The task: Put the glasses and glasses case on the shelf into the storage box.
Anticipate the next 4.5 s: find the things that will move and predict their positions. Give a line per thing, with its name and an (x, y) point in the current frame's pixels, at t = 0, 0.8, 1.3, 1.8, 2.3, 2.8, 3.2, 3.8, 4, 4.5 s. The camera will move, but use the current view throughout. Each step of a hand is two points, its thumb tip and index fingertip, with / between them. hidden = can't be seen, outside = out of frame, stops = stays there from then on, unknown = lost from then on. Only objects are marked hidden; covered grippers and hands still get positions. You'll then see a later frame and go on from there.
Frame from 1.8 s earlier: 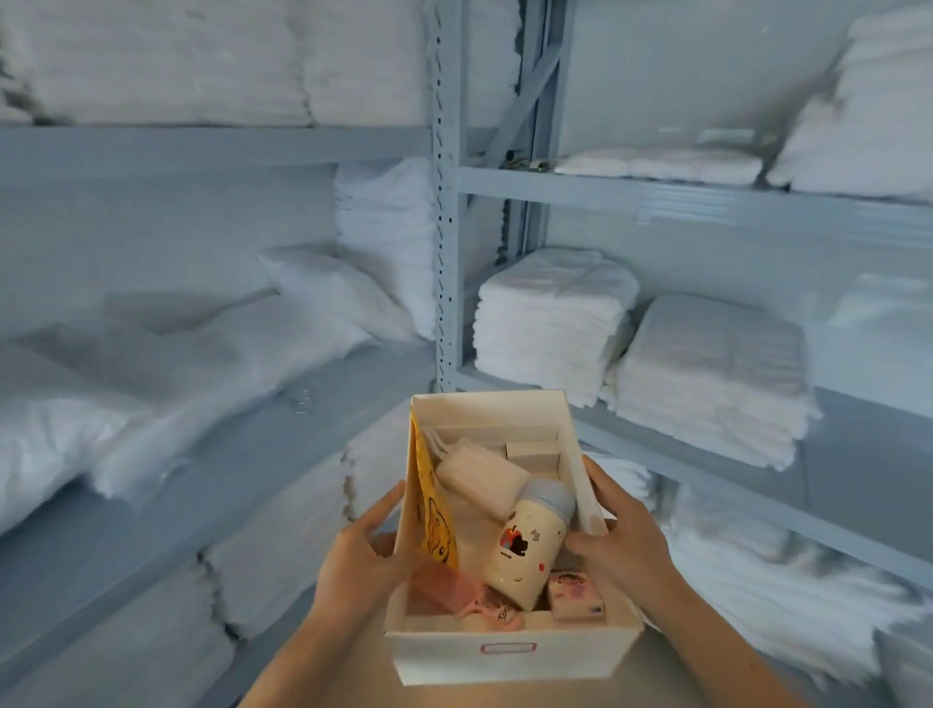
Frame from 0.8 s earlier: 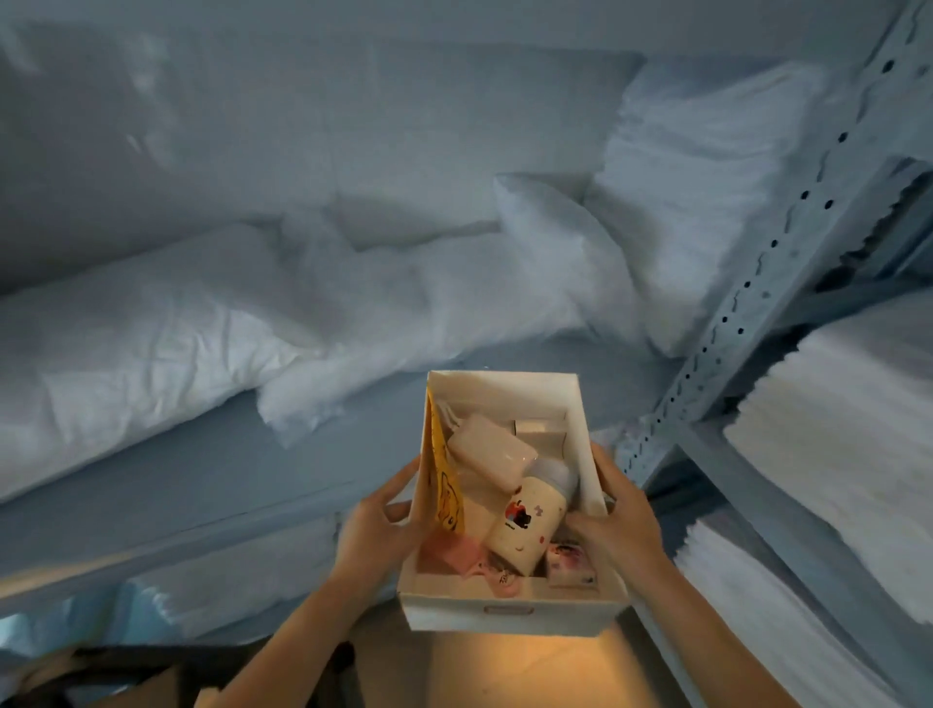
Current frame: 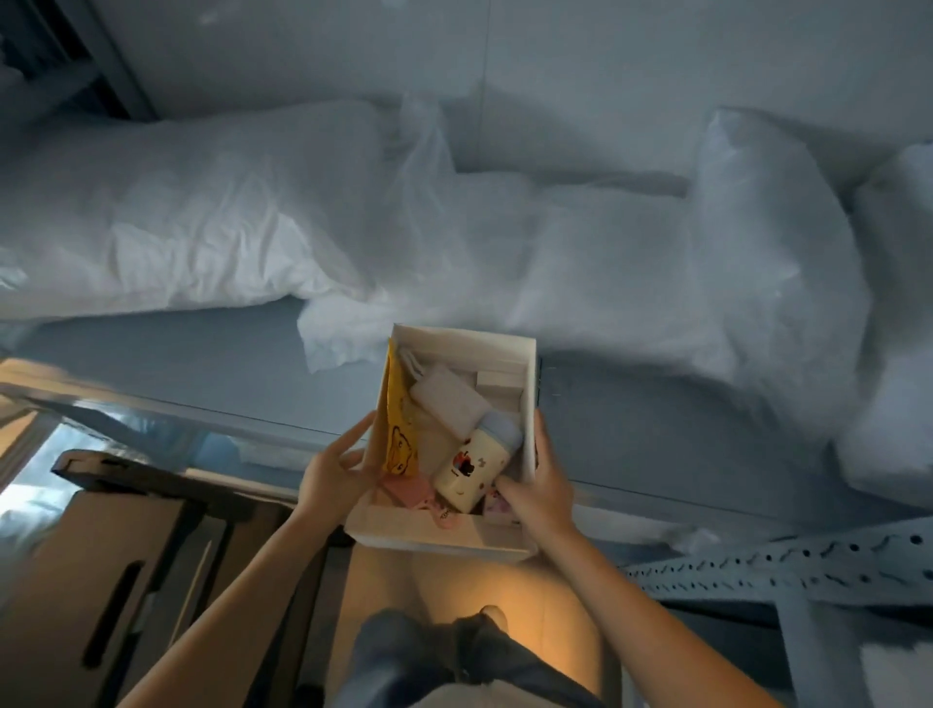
white storage box: (452, 441) (460, 414) (461, 412) (462, 411) (461, 412) (460, 413) (454, 418) (435, 440) stops
clear round plastic case: (546, 399) (546, 399) (546, 399) (546, 399) (557, 428) (576, 376) (448, 424) (405, 437) (405, 437) hidden
left hand: (386, 441)/(379, 409) (390, 440)/(378, 404) (393, 439)/(383, 402) (397, 438)/(384, 400) (401, 446)/(383, 404) (399, 452)/(382, 403) (390, 457)/(384, 414) (411, 368)/(419, 318) (489, 364)/(509, 315) outside/(890, 670)
right hand: (489, 472)/(534, 407) (549, 401)/(551, 387) (556, 436)/(559, 421) (536, 434)/(568, 392) (545, 450)/(570, 430) (564, 396)/(587, 374) (430, 447)/(464, 403) (472, 372)/(493, 338) (559, 388)/(590, 358) outside

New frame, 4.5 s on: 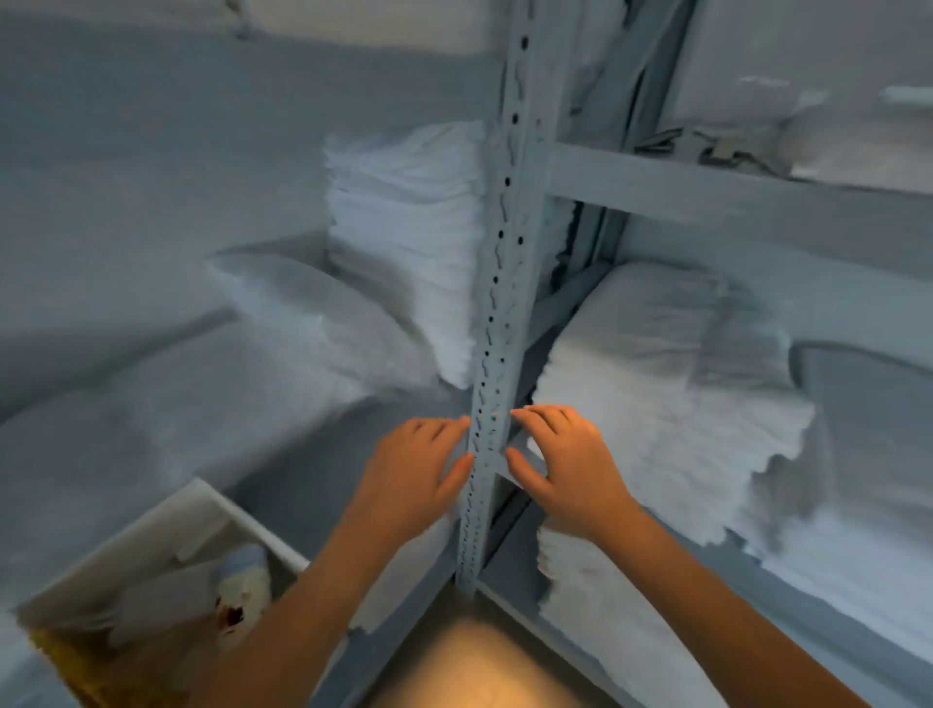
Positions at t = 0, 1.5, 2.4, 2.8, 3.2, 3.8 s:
dark-framed round glasses: (660, 143) (651, 129) (643, 124) (491, 200) (206, 355) (102, 623)
beige-strap smartwatch: (729, 152) (708, 143) (720, 129) (582, 197) (311, 333) (194, 560)
left hand: (469, 454)/(461, 430) (674, 141)/(660, 103) (630, 146)/(638, 132) (484, 225)/(487, 204) (209, 379)/(204, 355) (114, 632)/(103, 633)
right hand: (506, 449)/(513, 421) (672, 146)/(695, 128) (695, 140)/(703, 110) (567, 205)/(570, 165) (296, 349)/(281, 309) (164, 581)/(157, 565)

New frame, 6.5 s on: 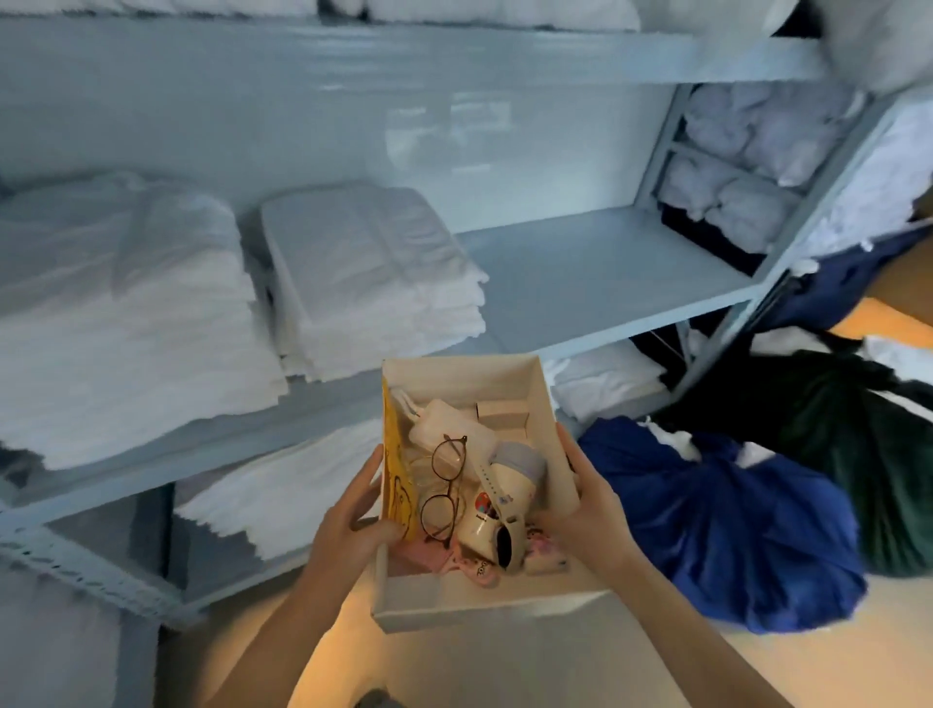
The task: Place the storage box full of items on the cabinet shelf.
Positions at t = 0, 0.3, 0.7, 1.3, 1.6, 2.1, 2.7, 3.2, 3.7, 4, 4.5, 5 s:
white storage box: (475, 493) (550, 430) (574, 341) (593, 319) (599, 299) (597, 278) (622, 267) (652, 247) (639, 229) (633, 218) (633, 209) (636, 208)
left hand: (402, 530)/(385, 444) (492, 435)/(489, 370) (523, 324)/(536, 284) (563, 308)/(566, 277) (581, 295)/(580, 265) (599, 292)/(571, 275) (625, 284)/(602, 272) (648, 260)/(637, 254) (629, 234)/(626, 228) (626, 218)/(619, 211) (640, 221)/(625, 200) (642, 220)/(626, 200)
right hand: (541, 512)/(545, 430) (599, 445)/(629, 381) (603, 349)/(642, 301) (620, 316)/(635, 282) (629, 298)/(638, 268) (631, 284)/(638, 267) (664, 289)/(672, 274) (686, 259)/(700, 249) (664, 234)/(676, 224) (657, 220)/(666, 212) (669, 208)/(671, 209) (639, 225)/(670, 210)

